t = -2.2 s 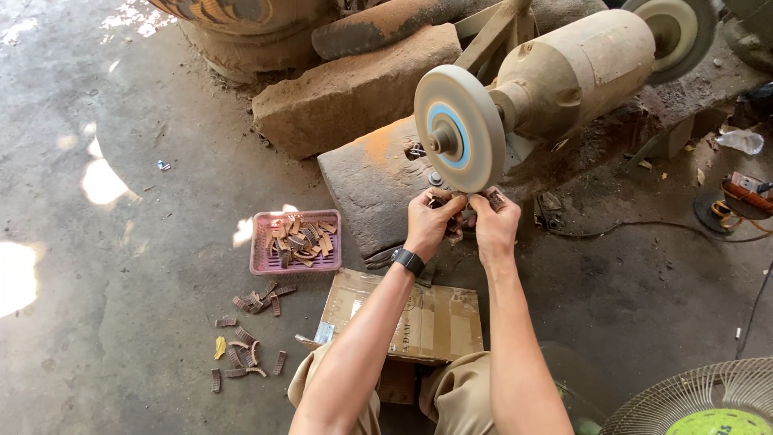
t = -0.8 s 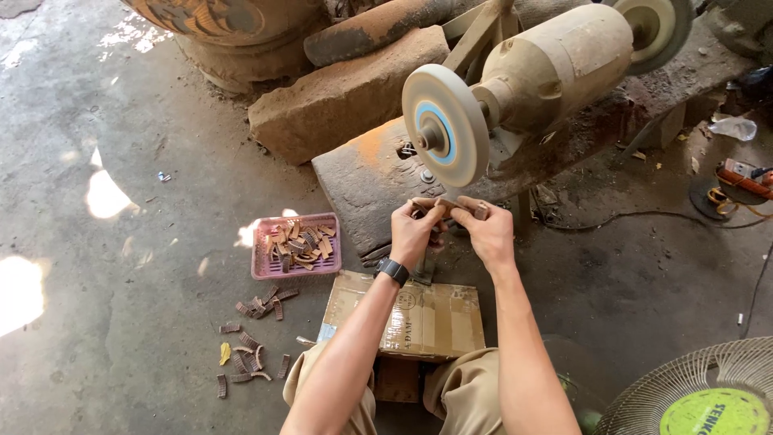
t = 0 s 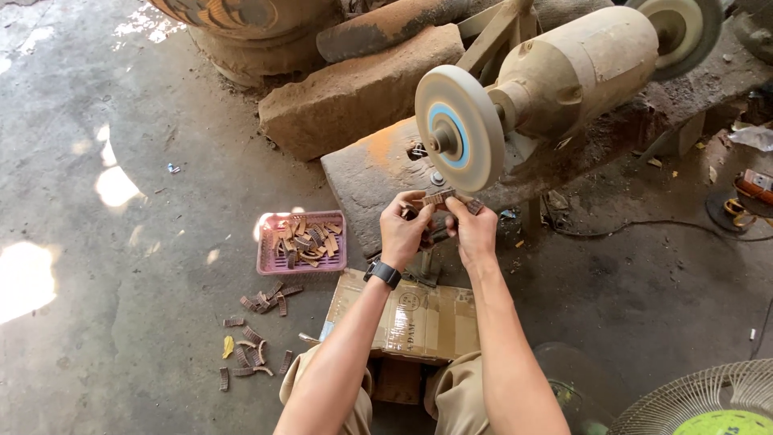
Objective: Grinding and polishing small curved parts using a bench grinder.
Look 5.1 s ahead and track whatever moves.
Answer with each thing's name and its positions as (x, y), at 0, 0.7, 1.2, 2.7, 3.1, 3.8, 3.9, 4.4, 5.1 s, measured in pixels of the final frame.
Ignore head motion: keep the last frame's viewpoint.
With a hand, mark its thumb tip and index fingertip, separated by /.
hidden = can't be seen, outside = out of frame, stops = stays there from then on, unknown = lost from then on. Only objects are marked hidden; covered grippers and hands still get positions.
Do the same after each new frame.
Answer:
bunch of small curved brown parts: (475, 207) (484, 207) (485, 208) (493, 204) (501, 202) (480, 205) (485, 202) stops
handful of small curved brown parts: (411, 213) (426, 210) (424, 213) (428, 208) (439, 204) (420, 213) (427, 210) stops
left hand: (430, 204)/(425, 195) (450, 205)/(444, 207) (448, 210)/(442, 210) (450, 200)/(448, 200) (458, 194)/(455, 198) (440, 208)/(433, 208) (451, 204)/(446, 207) stops
right hand: (451, 198)/(449, 199) (463, 203)/(458, 190) (464, 205)/(457, 194) (471, 196)/(471, 194) (479, 189)/(481, 188) (455, 200)/(455, 197) (462, 199)/(459, 191) stops

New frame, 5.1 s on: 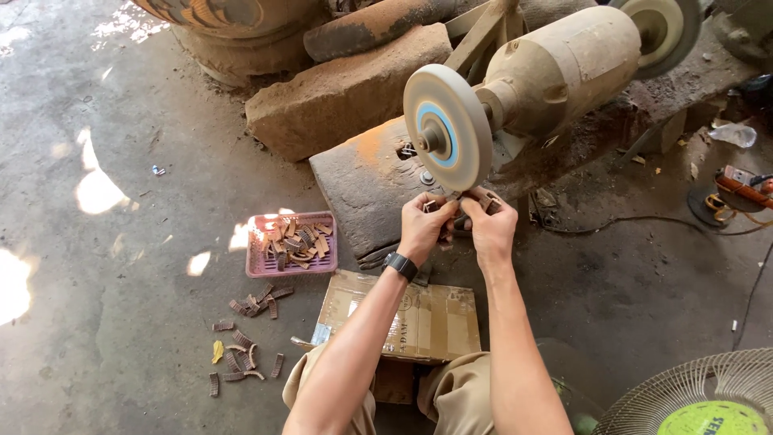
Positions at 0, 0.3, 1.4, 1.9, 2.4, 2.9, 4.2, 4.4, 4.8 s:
bunch of small curved brown parts: (489, 202) (485, 202) (488, 202) (486, 203) (488, 200) (487, 202) (497, 202) (487, 204) (505, 201)
left hand: (455, 201)/(447, 204) (452, 203)/(443, 206) (448, 195)/(446, 200) (452, 200)/(447, 205) (453, 197)/(446, 203) (455, 201)/(448, 204) (454, 205)/(451, 207) (443, 194)/(444, 200) (460, 187)/(461, 196)
right hand: (465, 198)/(463, 186) (459, 197)/(458, 196) (462, 190)/(463, 193) (463, 199)/(458, 192) (463, 196)/(459, 187) (463, 199)/(460, 188) (476, 194)/(475, 192) (465, 192)/(465, 191) (482, 187)/(482, 184)

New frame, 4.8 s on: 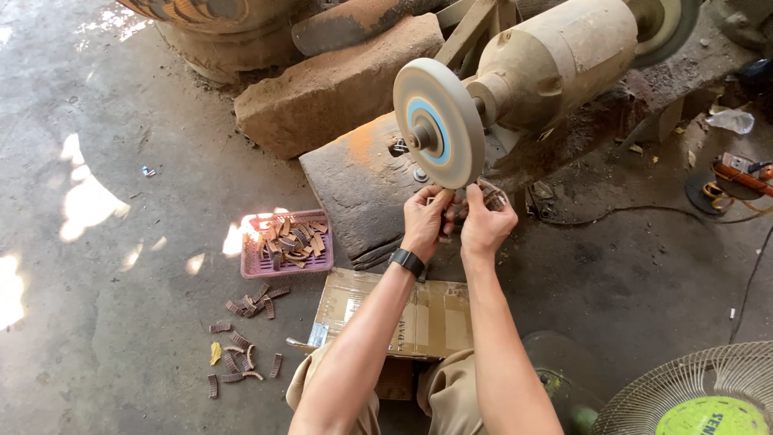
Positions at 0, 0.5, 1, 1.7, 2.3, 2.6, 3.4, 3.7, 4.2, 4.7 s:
bunch of small curved brown parts: (494, 199) (465, 200) (495, 196) (488, 197) (480, 198) (481, 202) (471, 204) (486, 205) (477, 199) (484, 199)
small curved brown part: (459, 191) (429, 189) (463, 190) (456, 191) (449, 190) (441, 192) (449, 199) hidden hidden hidden
left hand: (449, 186)/(450, 195) (426, 196)/(424, 202) (457, 191)/(450, 197) (452, 194)/(445, 198) (445, 199)/(437, 201) (440, 202)/(438, 205) (439, 206)/(438, 198) (439, 196)/(438, 199) (435, 193)/(429, 199) (445, 196)/(438, 202)
right hand: (471, 185)/(471, 183) (441, 189)/(443, 187) (467, 189)/(465, 179) (461, 193)/(461, 188) (454, 194)/(457, 188) (455, 194)/(457, 192) (447, 208)/(446, 205) (461, 205)/(463, 201) (452, 188)/(453, 190) (457, 194)/(459, 188)

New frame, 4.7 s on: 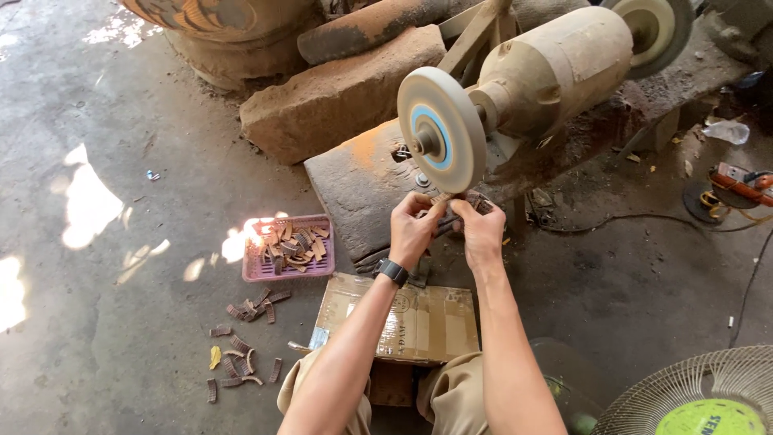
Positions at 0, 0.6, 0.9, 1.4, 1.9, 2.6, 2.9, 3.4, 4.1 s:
bunch of small curved brown parts: (481, 204) (484, 204) (475, 210) (472, 216) (381, 237) hidden hidden hidden hidden
small curved brown part: hidden hidden hidden hidden hidden hidden (386, 235) (449, 218) (435, 185)
left hand: (443, 201)/(436, 207) (449, 198)/(443, 206) (442, 206)/(434, 215) (434, 210)/(427, 218) (301, 224)/(305, 223) (319, 239)/(316, 219) (379, 217)/(390, 193) (426, 216)/(427, 217) (430, 187)/(431, 188)
right hand: (454, 199)/(456, 193) (457, 202)/(455, 189) (450, 209)/(448, 194) (447, 207)/(446, 201) (364, 240)/(364, 230) (370, 233)/(371, 234) (386, 220)/(383, 218) (466, 217)/(462, 214) (454, 186)/(452, 180)

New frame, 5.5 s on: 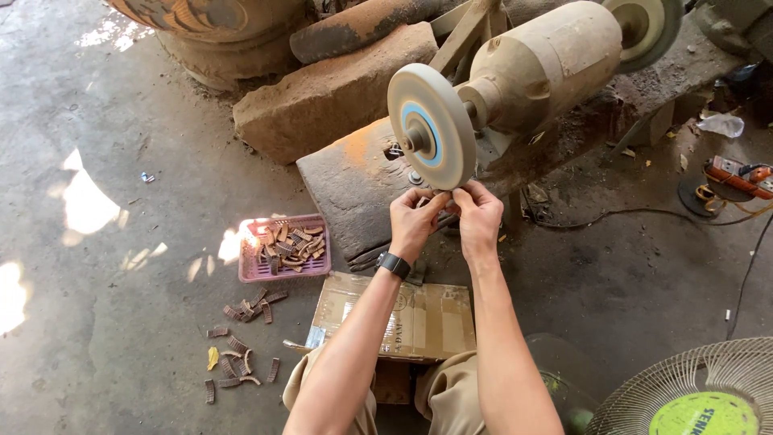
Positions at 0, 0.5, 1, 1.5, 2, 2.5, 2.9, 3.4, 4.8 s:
small curved brown part: (448, 192) (446, 192) (445, 193) (440, 197) (454, 188) (425, 187) (447, 192) (447, 189) (440, 194)
left hand: (445, 194)/(438, 200) (441, 192)/(433, 200) (441, 199)/(434, 204) (437, 211)/(425, 207) (444, 192)/(445, 193) (420, 194)/(418, 195) (443, 195)/(436, 200) (445, 192)/(438, 198) (439, 200)/(434, 208)
right hand: (458, 188)/(450, 180) (453, 191)/(447, 179) (456, 197)/(451, 184) (446, 193)/(443, 190) (466, 195)/(464, 188) (437, 186)/(432, 183) (455, 189)/(447, 180) (455, 192)/(447, 180) (456, 189)/(452, 186)

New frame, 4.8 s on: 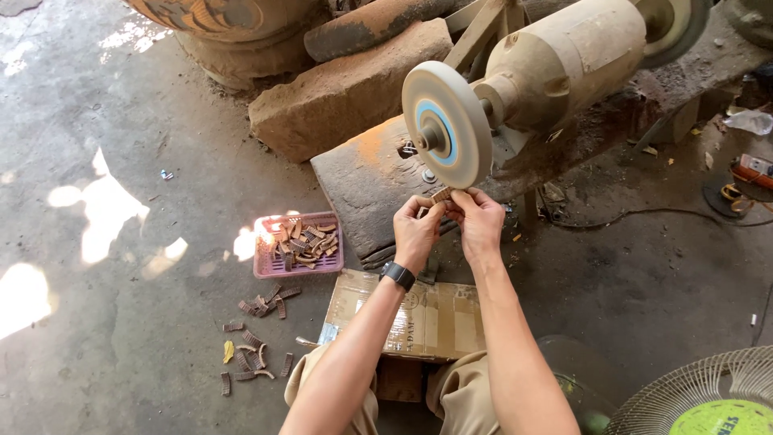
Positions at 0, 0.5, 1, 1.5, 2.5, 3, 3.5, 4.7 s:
small curved brown part: (442, 195) (432, 221) hidden hidden hidden hidden hidden hidden
left hand: (442, 201)/(437, 209) (417, 193)/(446, 222) (444, 199)/(444, 197) (452, 193)/(451, 196) (449, 196)/(441, 201) (452, 193)/(445, 199) (455, 196)/(447, 203) (446, 193)/(445, 195)
right hand: (458, 190)/(455, 187) (439, 229)/(435, 222) (465, 191)/(466, 194) (473, 186)/(474, 182) (463, 192)/(453, 186) (464, 189)/(455, 183) (468, 193)/(461, 182) (468, 185)/(467, 183)

